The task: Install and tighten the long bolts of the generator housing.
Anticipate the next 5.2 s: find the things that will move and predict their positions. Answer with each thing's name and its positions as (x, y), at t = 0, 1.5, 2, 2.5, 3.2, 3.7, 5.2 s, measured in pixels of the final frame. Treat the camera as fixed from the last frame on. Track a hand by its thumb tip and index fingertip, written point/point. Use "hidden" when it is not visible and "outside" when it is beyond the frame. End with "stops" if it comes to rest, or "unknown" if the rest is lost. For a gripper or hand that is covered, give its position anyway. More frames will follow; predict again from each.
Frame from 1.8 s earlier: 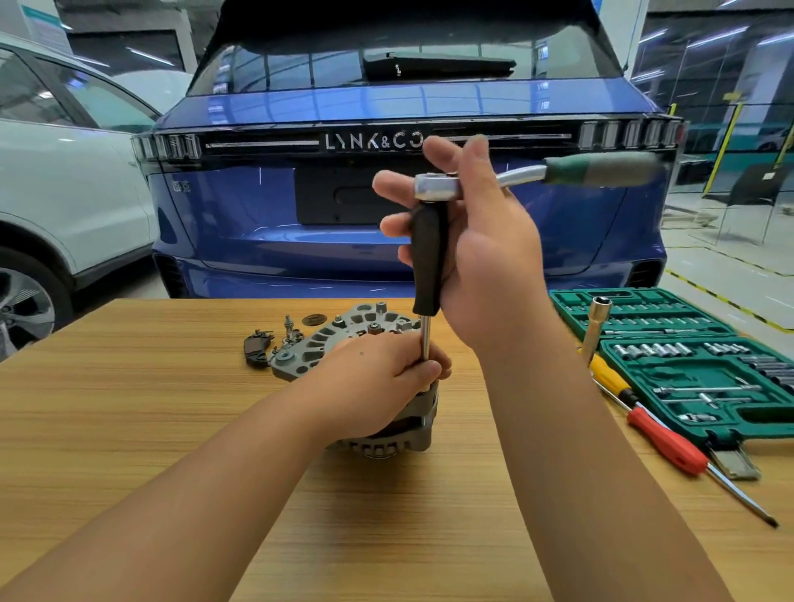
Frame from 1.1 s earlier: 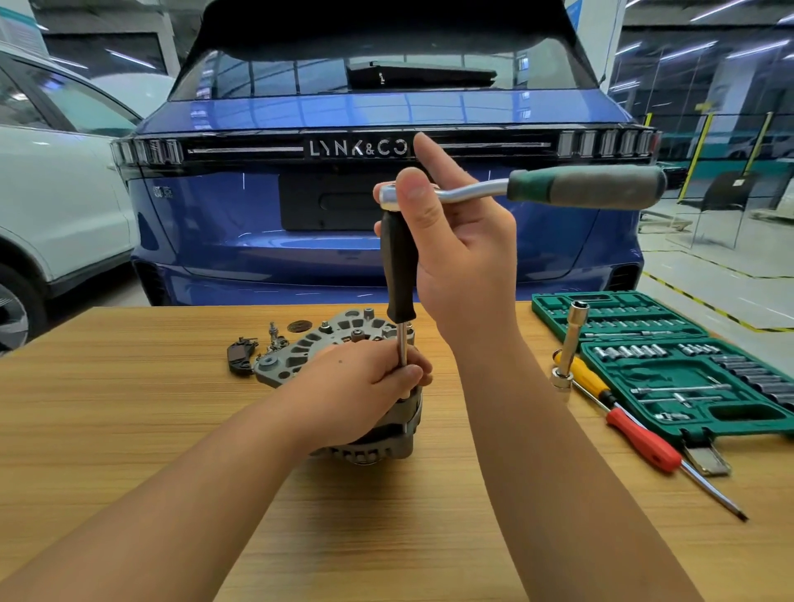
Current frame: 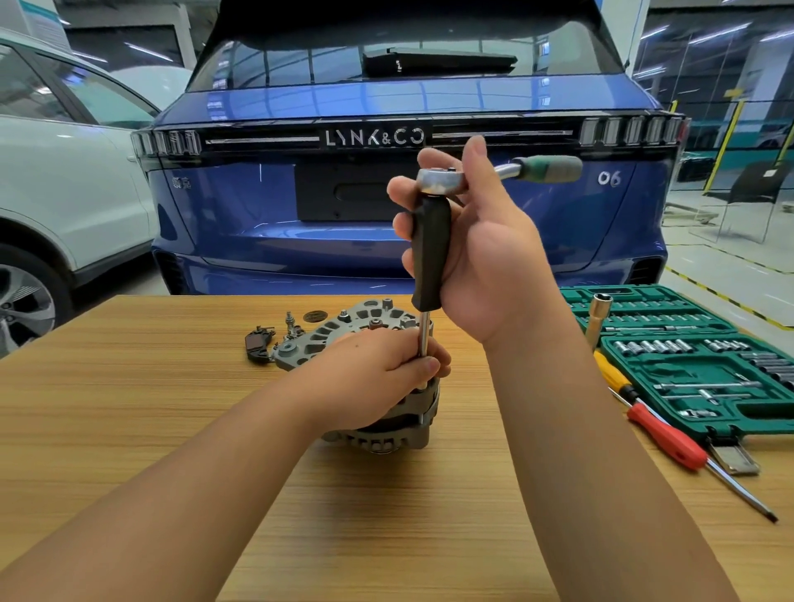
green-handled ratchet with black socket driver: (435, 199) (420, 201) (433, 204) (394, 205) (407, 207) (420, 202) (454, 209)
silver car alternator: (370, 376) (370, 376) (369, 377) (373, 381) (372, 382) (366, 377) (386, 374)
left hand: (438, 357)/(456, 365) (434, 363)/(448, 370) (430, 364)/(448, 372) (426, 372)/(428, 370) (421, 379)/(421, 370) (437, 376)/(426, 371) (434, 412)/(459, 358)
right hand: (466, 147)/(416, 169) (422, 172)/(416, 172) (452, 163)/(418, 173) (405, 171)/(400, 170) (420, 171)/(407, 172) (423, 159)/(401, 189) (463, 165)/(425, 187)

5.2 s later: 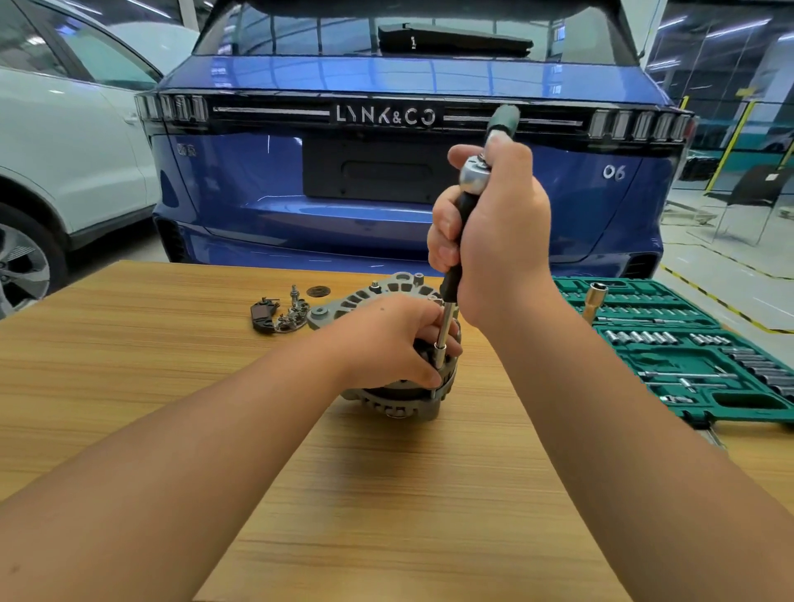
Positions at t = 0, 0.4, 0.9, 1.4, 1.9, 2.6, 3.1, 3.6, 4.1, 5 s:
green-handled ratchet with black socket driver: (470, 192) (454, 181) (435, 175) (490, 186) (469, 170) (438, 176) (506, 180) (478, 171) (486, 179) (472, 157)
silver car alternator: (392, 346) (404, 350) (403, 346) (411, 346) (405, 349) (404, 349) (400, 348) (399, 344) (394, 344) (395, 353)
left hand: (436, 383)/(461, 335) (456, 374)/(475, 343) (456, 371)/(476, 336) (457, 376)/(479, 336) (434, 372)/(468, 327) (462, 375)/(454, 325) (464, 369)/(458, 310) (458, 366)/(454, 317) (468, 364)/(453, 315) (388, 316)/(400, 317)
right hand: (482, 151)/(445, 170) (460, 152)/(447, 175) (440, 145)/(420, 170) (503, 151)/(474, 174) (473, 151)/(466, 167) (445, 158)/(441, 173) (509, 160)/(493, 177) (491, 152)/(475, 174) (504, 151)/(499, 175) (476, 125)/(475, 158)

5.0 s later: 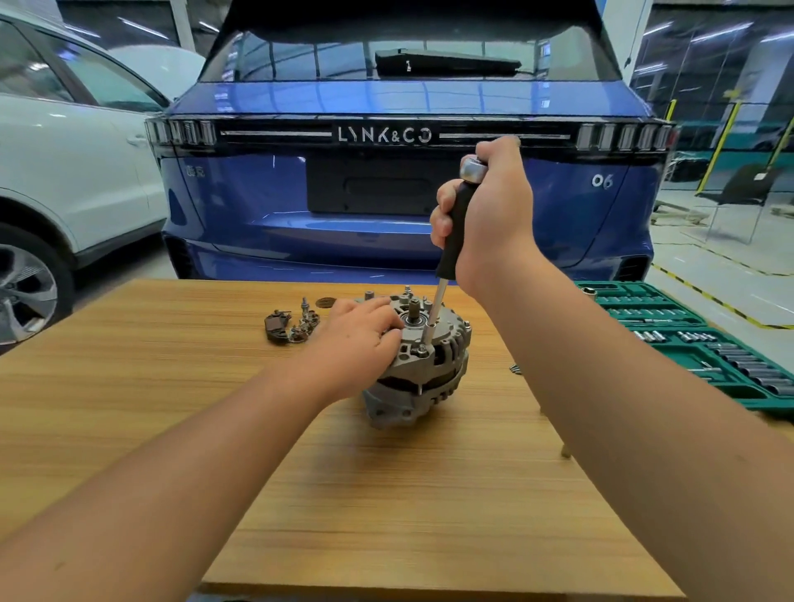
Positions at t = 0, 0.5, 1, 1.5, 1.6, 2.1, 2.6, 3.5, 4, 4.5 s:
green-handled ratchet with black socket driver: (469, 185) (451, 185) (453, 189) (429, 200) (429, 197) (436, 204) (432, 191) (426, 175) (451, 192) (428, 192)
left hand: (398, 324)/(408, 325) (395, 325)/(407, 326) (446, 302)/(454, 330) (449, 316)/(454, 336) (450, 315)/(457, 337) (447, 315)/(457, 339) (443, 315)/(449, 337) stops
right hand: (472, 157)/(472, 186) (454, 154)/(454, 185) (454, 157)/(442, 166) (423, 186)/(411, 175) (424, 191)/(406, 178) (383, 162)/(427, 193) (433, 147)/(411, 155) (391, 166)/(419, 156) (466, 174)/(435, 172) (472, 174)/(417, 147)

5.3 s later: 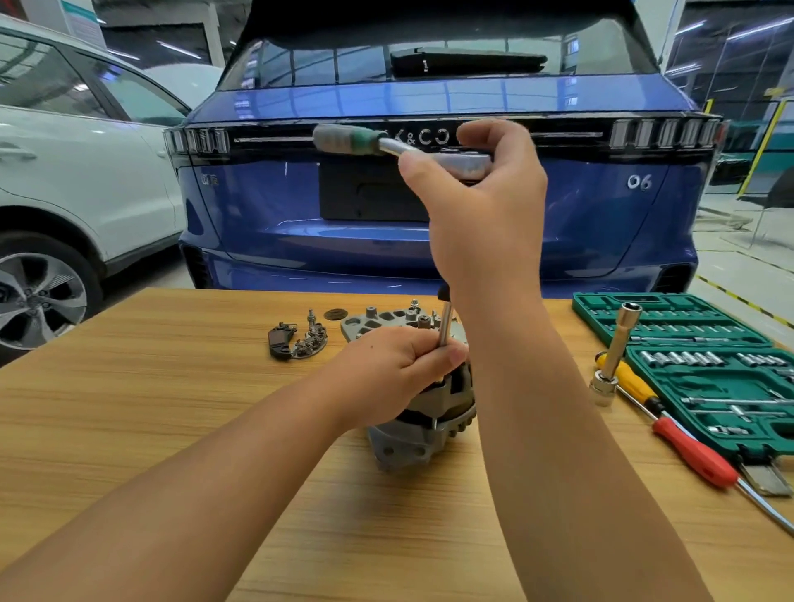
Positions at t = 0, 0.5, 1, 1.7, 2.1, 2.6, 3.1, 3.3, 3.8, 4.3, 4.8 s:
green-handled ratchet with black socket driver: (462, 173) (454, 192) (436, 192) (476, 189) (459, 194) (444, 195) (492, 188) (477, 191) (455, 192) (443, 195) (456, 184)
left hand: (461, 344)/(470, 376) (463, 341)/(481, 353) (462, 339)/(475, 363) (460, 342)/(487, 352) (457, 347)/(474, 351) (457, 345)/(469, 359) (463, 347)/(474, 370) (460, 344)/(475, 360) (458, 345)/(469, 361) (460, 343)/(473, 359) (456, 348)/(465, 375)
right hand: (414, 153)/(453, 140) (470, 170)/(447, 162) (485, 176)/(425, 137) (471, 159)/(456, 163) (480, 170)/(452, 163) (491, 178)/(428, 146) (445, 167)/(482, 147) (487, 153)/(473, 144) (463, 176)/(465, 156) (456, 155)/(416, 181) (407, 167)/(447, 152)

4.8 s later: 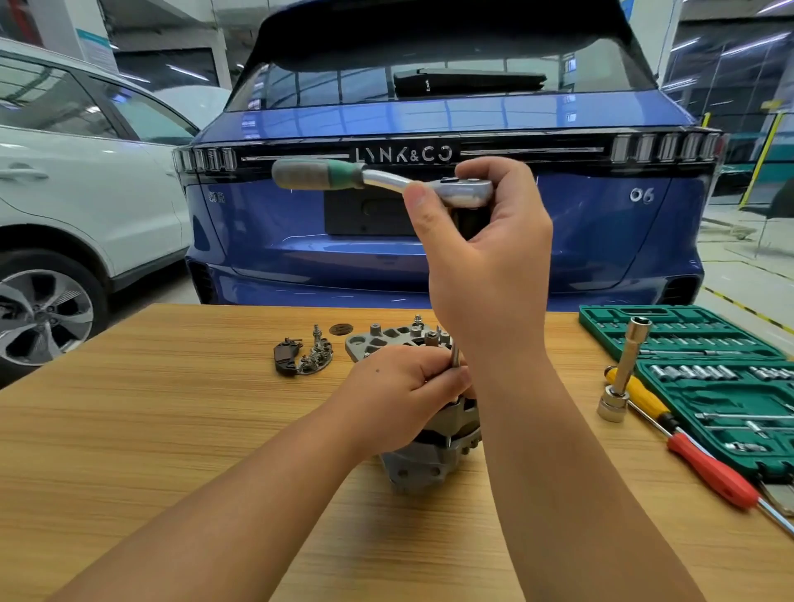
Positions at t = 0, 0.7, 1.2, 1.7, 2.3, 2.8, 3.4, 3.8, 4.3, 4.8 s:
green-handled ratchet with black socket driver: (464, 202) (469, 213) (465, 214) (487, 202) (457, 210) (463, 219) (472, 205) (514, 209) (513, 212) (493, 213)
silver car alternator: (422, 406) (422, 406) (422, 406) (422, 406) (422, 406) (422, 406) (422, 406) (448, 405) (445, 408) (408, 401)
left hand: (465, 364)/(474, 392) (467, 362)/(484, 372) (465, 362)/(476, 380) (466, 364)/(476, 392) (467, 363)/(478, 377) (466, 360)/(477, 380) (470, 366)/(484, 381) (495, 361)/(503, 389) (507, 359)/(511, 383) (484, 341)/(465, 367)
right hand: (416, 186)/(455, 171) (480, 190)/(471, 174) (467, 186)/(443, 163) (443, 189)/(478, 175) (451, 208)/(459, 166) (461, 193)/(443, 169) (424, 182)/(470, 178) (509, 168)/(498, 182) (493, 195)/(503, 177) (482, 205)/(481, 182)

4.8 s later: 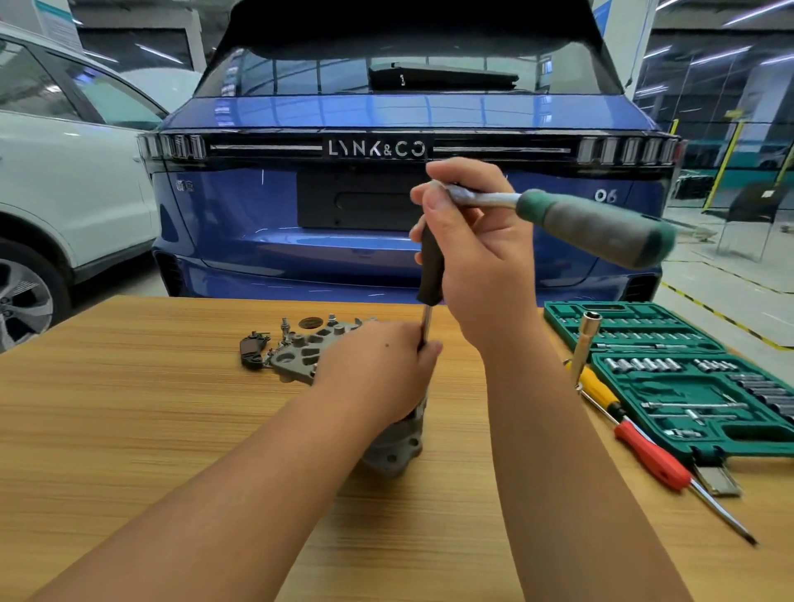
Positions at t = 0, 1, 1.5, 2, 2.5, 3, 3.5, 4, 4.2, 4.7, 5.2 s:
green-handled ratchet with black socket driver: (442, 209) (386, 190) (386, 202) (365, 203) (363, 210) (385, 205) (365, 207) (355, 206) (368, 209) (367, 198) (383, 209)
silver car alternator: (366, 392) (330, 396) stops
left hand: (441, 334)/(423, 359) (414, 350)/(410, 369) (408, 350)/(416, 360) (398, 352)/(408, 361) (400, 354)/(407, 368) (397, 359)/(392, 385) (394, 361)/(408, 367) (394, 346)/(404, 365) (396, 347)/(404, 367) (397, 352)/(396, 378) (398, 356)/(411, 362)
right hand: (432, 200)/(429, 178) (351, 176)/(381, 162) (396, 187)/(371, 186) (367, 212)/(354, 165) (426, 177)/(337, 178) (338, 191)/(374, 172) (379, 190)/(336, 193) (357, 214)/(343, 168) (428, 177)/(350, 166) (331, 194)/(385, 176) (392, 184)/(353, 186)

